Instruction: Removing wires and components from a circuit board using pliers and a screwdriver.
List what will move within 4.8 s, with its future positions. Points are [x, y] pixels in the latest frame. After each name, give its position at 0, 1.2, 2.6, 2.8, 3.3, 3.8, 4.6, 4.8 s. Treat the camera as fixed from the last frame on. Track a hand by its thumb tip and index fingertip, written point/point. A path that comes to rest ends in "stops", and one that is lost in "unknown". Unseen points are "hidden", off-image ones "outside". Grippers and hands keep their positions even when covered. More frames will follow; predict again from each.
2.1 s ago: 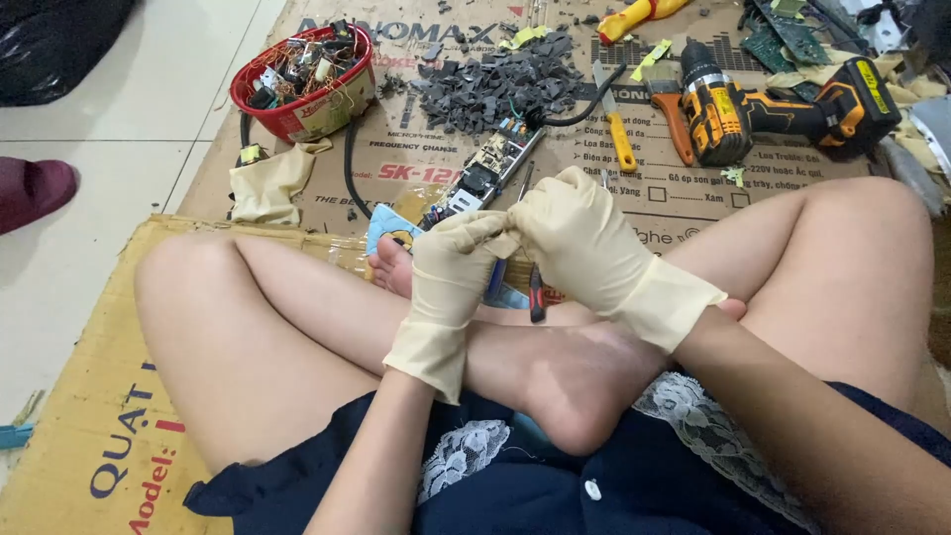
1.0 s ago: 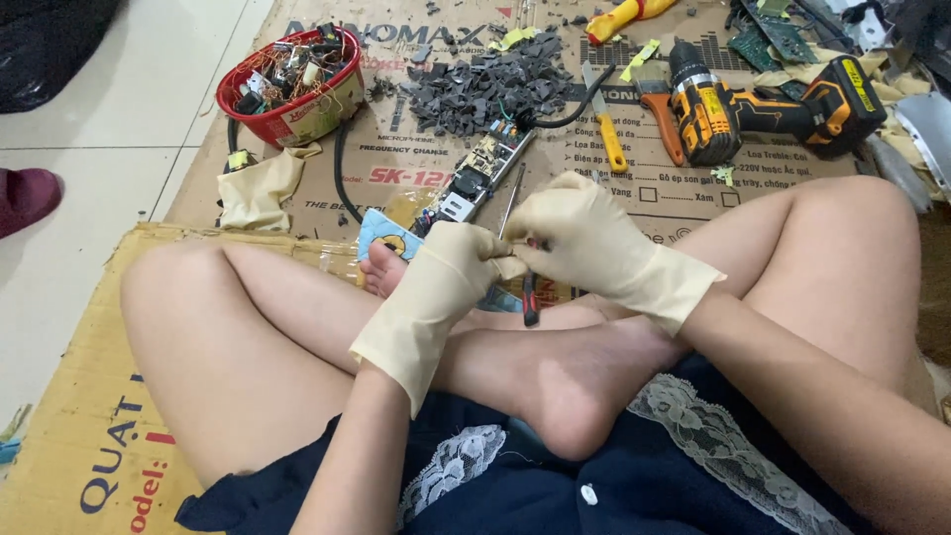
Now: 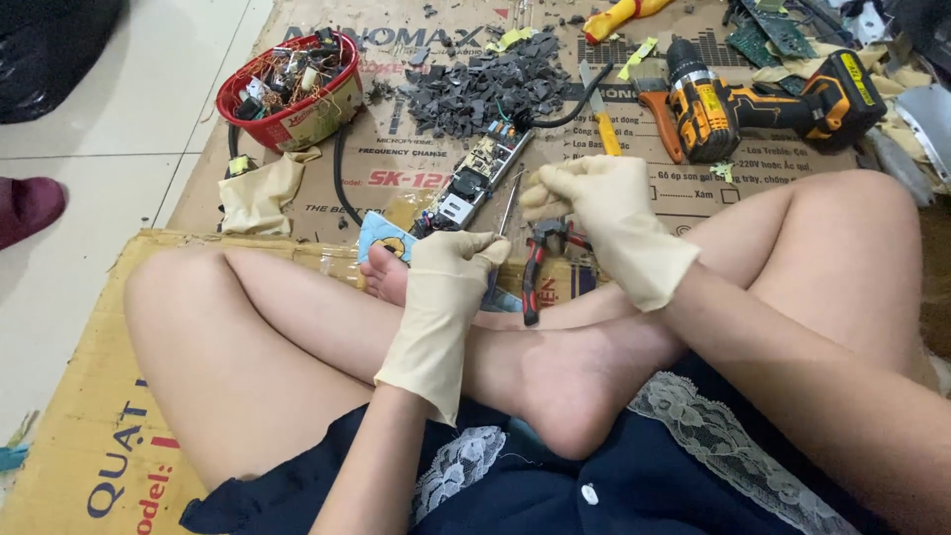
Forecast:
small coil component with thin copper wire: [498, 241] [394, 239] [513, 214] [518, 211] [484, 222] [527, 219] [502, 237] [499, 237]
left hand: [503, 248]/[503, 239] [389, 240]/[379, 226] [519, 210]/[510, 195] [509, 206]/[503, 193] [488, 232]/[491, 213] [536, 226]/[525, 216] [517, 244]/[505, 229] [515, 247]/[505, 229]
right hand: [550, 166]/[534, 179] [752, 133]/[729, 131] [492, 230]/[488, 228] [508, 225]/[502, 226] [495, 224]/[475, 206] [540, 198]/[533, 199] [548, 182]/[558, 155] [617, 145]/[589, 143]

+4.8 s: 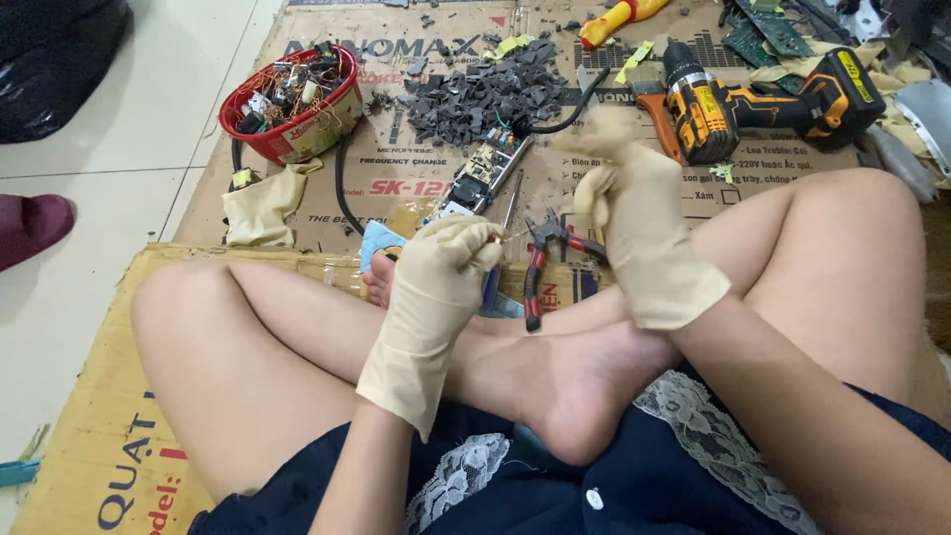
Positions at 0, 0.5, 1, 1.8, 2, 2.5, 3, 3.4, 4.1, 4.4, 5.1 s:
small coil component with thin copper wire: [495, 241] [454, 246] [448, 247] [466, 207] [489, 209] [485, 212] [517, 224] [521, 242] [537, 226] [537, 227] [503, 246]
left hand: [511, 250]/[501, 233] [453, 253]/[455, 236] [449, 252]/[445, 256] [481, 209]/[464, 195] [496, 211]/[486, 195] [490, 221]/[483, 202] [529, 233]/[520, 216] [533, 258]/[526, 240] [545, 245]/[534, 222] [550, 234]/[544, 232] [502, 256]/[497, 241]
right hand: [610, 147]/[583, 145] [730, 110]/[636, 112] [514, 231]/[492, 241] [494, 254]/[491, 253] [488, 248]/[484, 247] [500, 227]/[495, 214] [529, 201]/[526, 191] [534, 205]/[522, 211] [546, 184]/[531, 195] [610, 141]/[593, 140] [772, 33]/[693, 85]

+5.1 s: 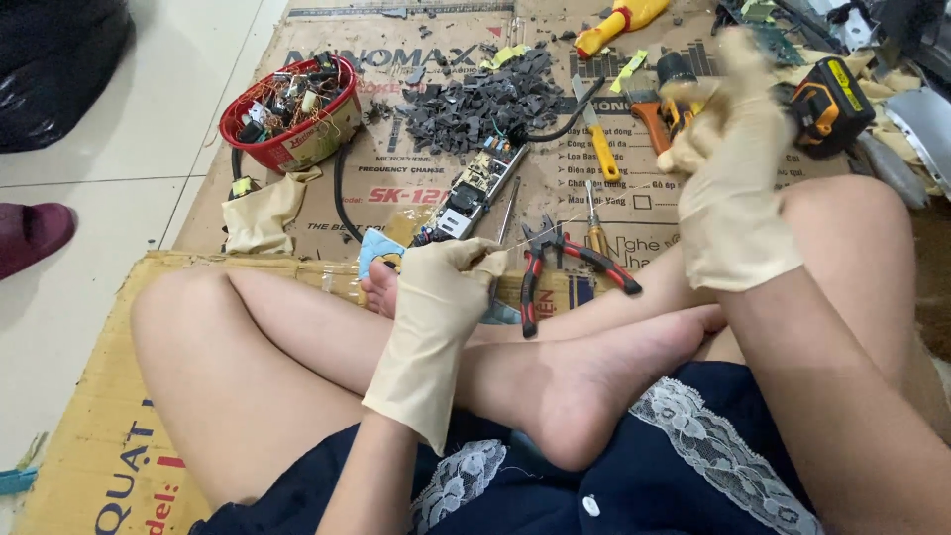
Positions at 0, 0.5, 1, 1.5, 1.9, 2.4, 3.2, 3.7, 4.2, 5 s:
small coil component with thin copper wire: [495, 250] [417, 257] [416, 256] [454, 219] [498, 220] [467, 197] [517, 158] [533, 181] [508, 192] [511, 202]
left hand: [495, 259]/[489, 245] [420, 261]/[418, 259] [393, 254]/[388, 262] [463, 226]/[455, 222] [489, 218]/[488, 211] [480, 187]/[456, 186] [503, 157]/[502, 157] [523, 171]/[513, 167] [497, 187]/[485, 189] [514, 192]/[490, 194]
right hand: [753, 38]/[678, 89] [697, 160]/[618, 163] [515, 169]/[473, 203] [487, 238]/[478, 251] [482, 243]/[488, 246] [521, 210]/[519, 211] [528, 211]/[530, 202] [497, 223]/[501, 217] [511, 228]/[509, 232] [529, 208]/[530, 207]

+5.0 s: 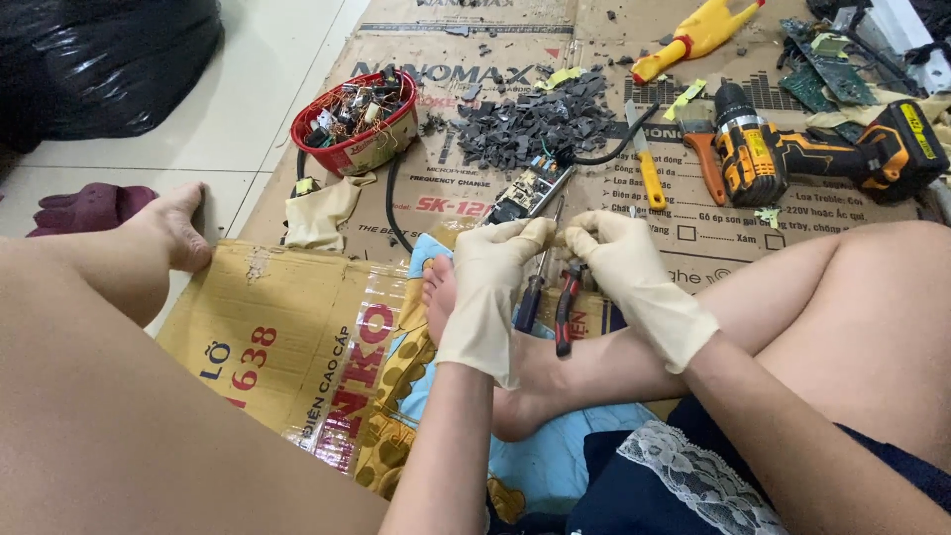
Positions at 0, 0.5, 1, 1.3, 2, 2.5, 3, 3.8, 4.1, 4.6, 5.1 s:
small coil component with thin copper wire: [547, 224] [541, 222] [546, 233] [540, 239] [556, 225] [565, 213] [598, 206] [593, 216] [569, 235] [539, 227] [513, 237]
left hand: [550, 215]/[528, 214] [552, 213]/[458, 245] [539, 227]/[535, 227] [543, 232]/[537, 231] [541, 220]/[542, 221] [565, 214]/[553, 217] [598, 199]/[588, 202] [593, 223]/[590, 218] [577, 241]/[561, 246] [546, 236]/[536, 241] [516, 248]/[505, 249]
right hand: [565, 230]/[566, 229] [536, 260]/[536, 250] [541, 261]/[539, 255] [538, 259]/[535, 249] [557, 245]/[549, 239] [574, 218]/[565, 217] [600, 218]/[603, 207] [596, 204]/[599, 201] [580, 227]/[581, 211] [565, 186]/[555, 193] [508, 247]/[501, 216]

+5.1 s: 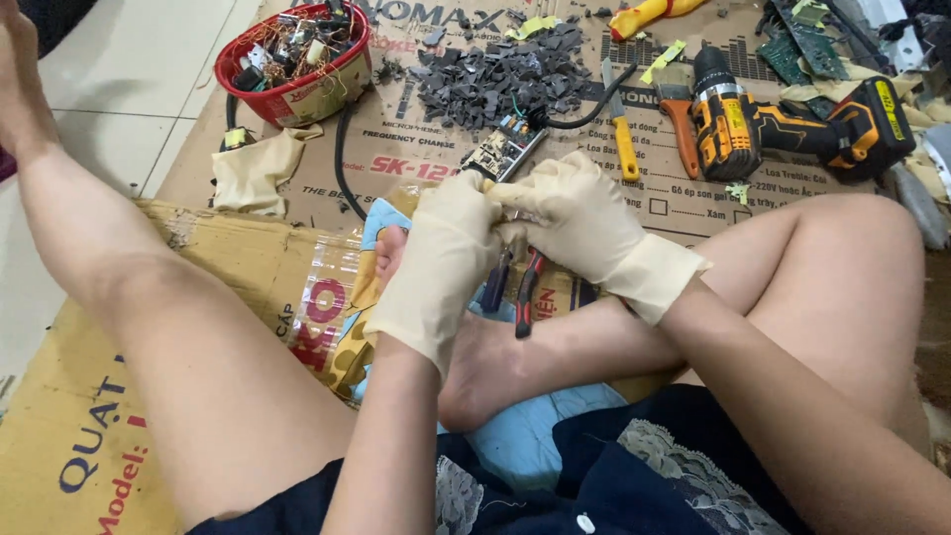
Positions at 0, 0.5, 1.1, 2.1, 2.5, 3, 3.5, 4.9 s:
small coil component with thin copper wire: [499, 213] [507, 207] [436, 221] [478, 204] [499, 220] [508, 198] [532, 206] [560, 211]
left hand: [501, 224]/[489, 225] [511, 208]/[482, 206] [445, 231]/[434, 230] [476, 224]/[438, 233] [496, 229]/[488, 220] [498, 188]/[493, 179] [523, 195]/[533, 197] [564, 220]/[555, 208]
right hand: [493, 223]/[487, 187] [660, 108]/[626, 124] [713, 141]/[637, 132] [598, 147]/[592, 136] [567, 139]/[578, 105] [517, 219]/[512, 223] [523, 217]/[519, 220] [573, 199]/[566, 184]

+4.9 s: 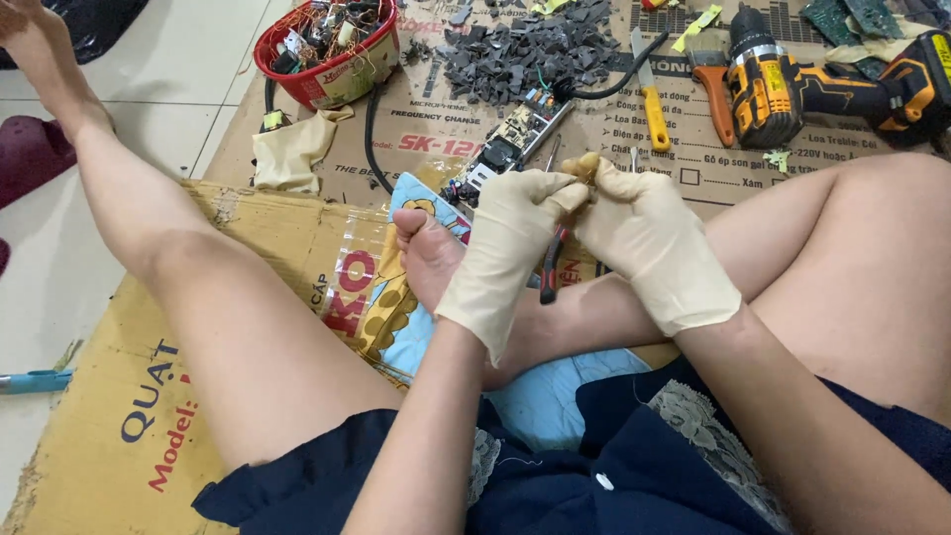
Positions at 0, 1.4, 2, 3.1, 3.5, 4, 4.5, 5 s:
small coil component with thin copper wire: [581, 183] [561, 196] [564, 188] [466, 199] [457, 204] [529, 182] [576, 167] [535, 170]
left hand: [586, 192]/[576, 181] [553, 191]/[495, 205] [419, 217]/[473, 171] [473, 200]/[474, 212] [464, 212]/[465, 208] [529, 185]/[518, 171] [579, 169]/[568, 150] [521, 163]/[526, 152]
right hand: [594, 169]/[586, 154] [586, 167]/[565, 170] [567, 167]/[547, 137] [808, 105]/[779, 92] [806, 80]/[785, 74] [538, 204]/[528, 191] [551, 194]/[543, 189] [531, 191]/[530, 187]

